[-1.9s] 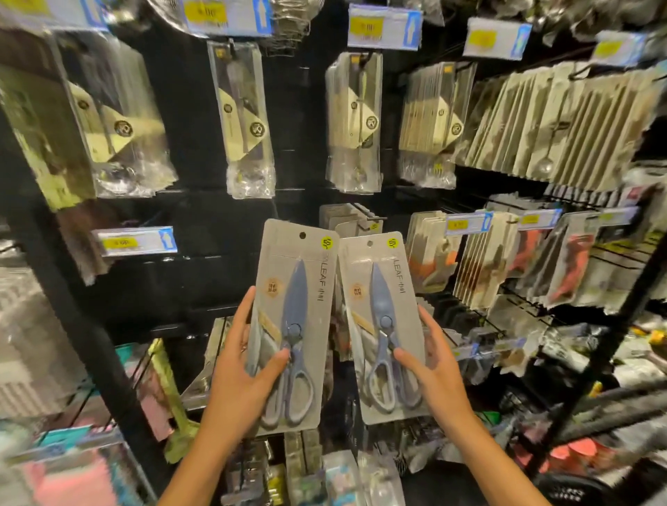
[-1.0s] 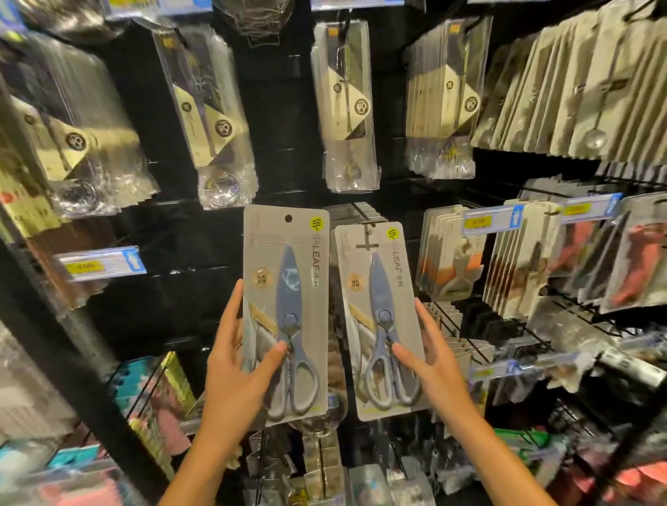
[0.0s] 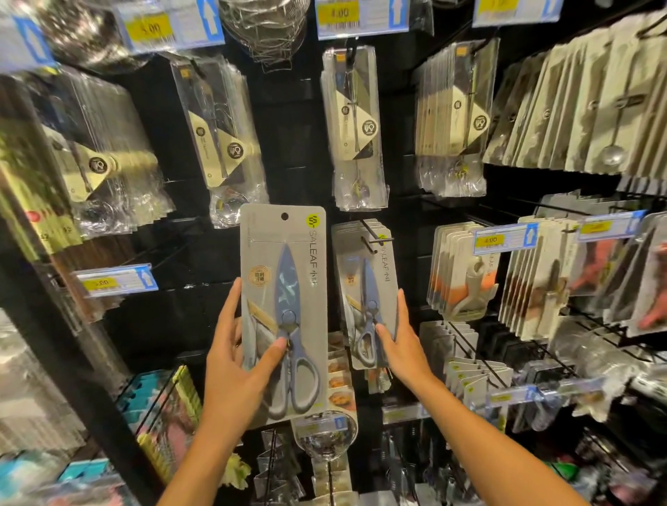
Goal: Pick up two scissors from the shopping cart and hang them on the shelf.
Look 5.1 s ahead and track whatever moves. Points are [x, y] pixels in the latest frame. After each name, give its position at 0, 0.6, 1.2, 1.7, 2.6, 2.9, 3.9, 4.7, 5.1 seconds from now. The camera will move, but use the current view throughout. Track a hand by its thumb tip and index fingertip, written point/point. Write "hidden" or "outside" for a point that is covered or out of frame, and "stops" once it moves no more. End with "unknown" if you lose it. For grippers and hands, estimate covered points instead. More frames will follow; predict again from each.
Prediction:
packaged blue-bladed kitchen scissors: [368, 303] [377, 277] hidden hidden hidden hidden hidden hidden hidden
packaged blue-bladed kitchen scissors: [286, 313] [317, 319] [371, 338] [381, 337] [374, 289] [374, 289] hidden hidden hidden
left hand: [287, 341]/[240, 280] [316, 348]/[275, 290] [374, 364]/[332, 295] [384, 358]/[341, 292] [362, 334]/[339, 295] [314, 424]/[301, 379] unknown
right hand: [376, 323]/[402, 287] [355, 333]/[364, 284] [403, 352]/[412, 306] [414, 345]/[416, 303] [388, 334]/[400, 296] [379, 393]/[369, 365] outside outside outside

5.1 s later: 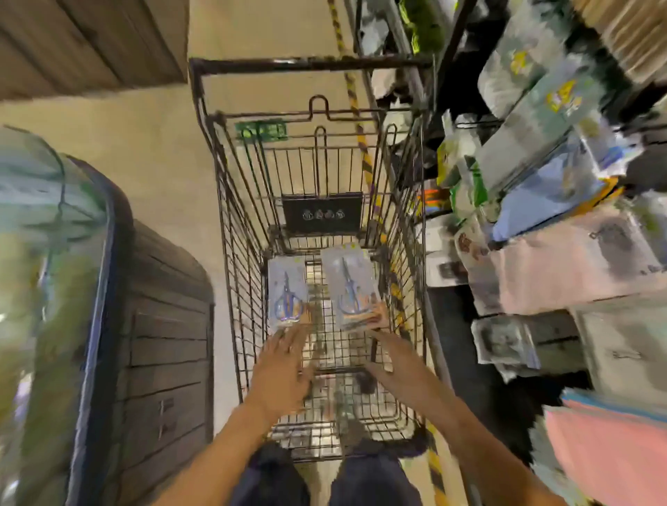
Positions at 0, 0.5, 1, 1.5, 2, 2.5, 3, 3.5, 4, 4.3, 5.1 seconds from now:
packaged blue-handled steel scissors: [350, 284] [350, 284] [349, 289] [344, 296] [310, 300] [298, 302] [292, 303] [281, 301] [262, 295] [350, 359] hidden
packaged blue-handled steel scissors: hidden hidden hidden hidden [335, 269] [334, 284] [336, 289] [350, 308] [384, 350] outside hidden
left hand: [315, 361]/[306, 327] [317, 333]/[308, 313] [317, 322]/[309, 301] [317, 318]/[308, 297] [308, 308]/[292, 283] [299, 309]/[285, 283] [292, 314]/[275, 285] [279, 310]/[265, 279] [248, 333]/[222, 264] [327, 441]/[314, 328] unknown
right hand: [369, 362]/[369, 330] [348, 324]/[359, 302] [342, 304]/[365, 277] [350, 304]/[358, 285] [333, 301]/[346, 285] [323, 295]/[358, 272] [345, 289]/[349, 282] [370, 322]/[369, 305] [422, 388]/[441, 351] outside unknown

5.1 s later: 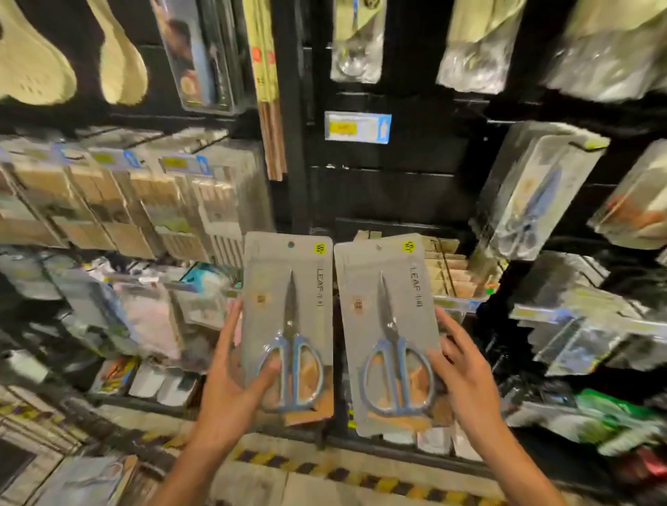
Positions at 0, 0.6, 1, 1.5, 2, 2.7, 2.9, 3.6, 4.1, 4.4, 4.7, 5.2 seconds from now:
packaged blue-handled steel scissors: [289, 328] [382, 261] [390, 219] [396, 186] [402, 187] [407, 156] [407, 150] [416, 153] [441, 195] [468, 207] [482, 209] [469, 185]
packaged blue-handled steel scissors: [390, 334] [485, 282] [500, 244] [491, 215] [488, 215] [463, 184] [459, 178] [471, 123] stops
left hand: [285, 358]/[244, 300] [368, 295]/[335, 232] [379, 254]/[345, 190] [382, 224]/[349, 162] [386, 224]/[355, 161] [390, 194]/[359, 132] [392, 189]/[359, 127] [398, 195]/[366, 132] [417, 230]/[392, 176] [440, 239]/[426, 185] [460, 236]/[438, 184] [453, 213]/[436, 171]
right hand: [430, 344]/[438, 306] [517, 301]/[529, 265] [532, 266]/[550, 231] [517, 237]/[530, 205] [514, 232]/[525, 202] [481, 206]/[499, 170] [476, 198]/[490, 163] [459, 201]/[468, 176] [462, 229]/[478, 191] [494, 241]/[507, 208] [512, 234]/[519, 205] [466, 219]/[499, 185]

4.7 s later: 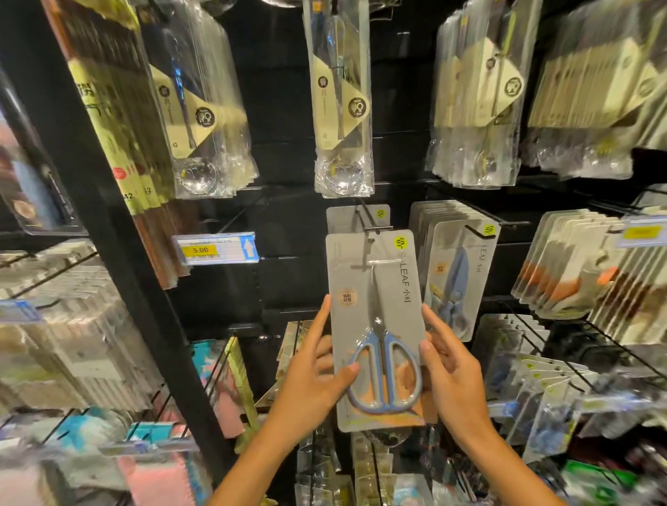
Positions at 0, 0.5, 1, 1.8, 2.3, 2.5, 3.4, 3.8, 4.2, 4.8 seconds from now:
packaged blue-handled steel scissors: [376, 330] [365, 290] [364, 269] [349, 291] hidden hidden hidden hidden hidden hidden
left hand: [361, 363]/[326, 299] [357, 321]/[331, 274] [368, 294]/[338, 251] outside outside outside outside outside outside outside
right hand: [423, 344]/[423, 309] [375, 324]/[403, 280] [368, 296]/[393, 258] outside/[227, 485] outside outside outside outside outside outside

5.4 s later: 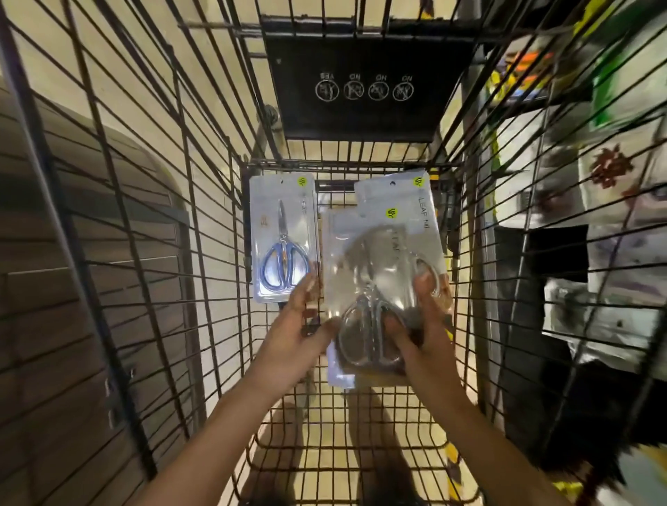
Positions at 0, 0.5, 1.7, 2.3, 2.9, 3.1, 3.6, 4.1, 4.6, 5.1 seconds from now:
packaged blue-handled steel scissors: [369, 297] [325, 302] [302, 320] outside hidden hidden hidden hidden hidden hidden
packaged blue-handled steel scissors: [404, 198] [404, 198] [380, 300] hidden hidden hidden hidden hidden hidden hidden
left hand: [341, 320]/[322, 266] [323, 330]/[292, 266] [294, 356]/[264, 291] unknown
right hand: [391, 317]/[417, 273] [375, 320]/[394, 280] [384, 320]/[416, 278] unknown

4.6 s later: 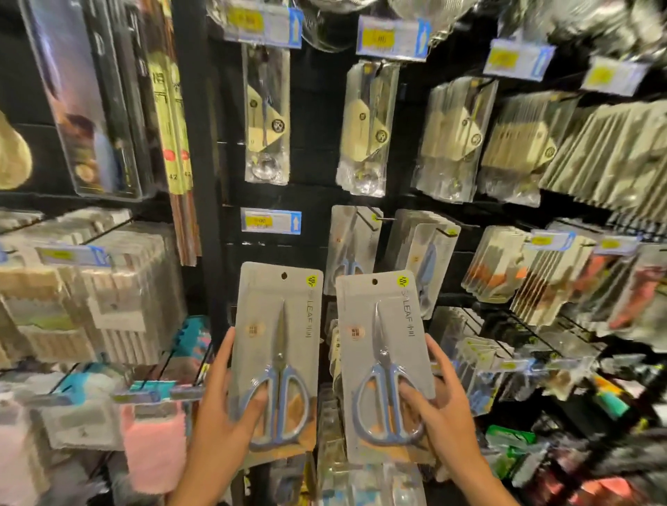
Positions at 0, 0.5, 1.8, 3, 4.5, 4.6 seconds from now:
packaged blue-handled steel scissors: [277, 360] [289, 312] [305, 258] [339, 294] [363, 258] [362, 256]
packaged blue-handled steel scissors: [384, 365] [388, 321] [363, 259] [378, 237] hidden hidden
left hand: [275, 385]/[234, 328] [283, 335]/[250, 283] [301, 281]/[269, 231] [333, 317]/[304, 268] [362, 278]/[339, 236] [359, 277]/[337, 236]
right hand: [401, 385]/[424, 337] [404, 341]/[424, 301] [371, 274]/[391, 247] [367, 313]/[372, 279] [367, 283]/[389, 251] [365, 283]/[386, 253]

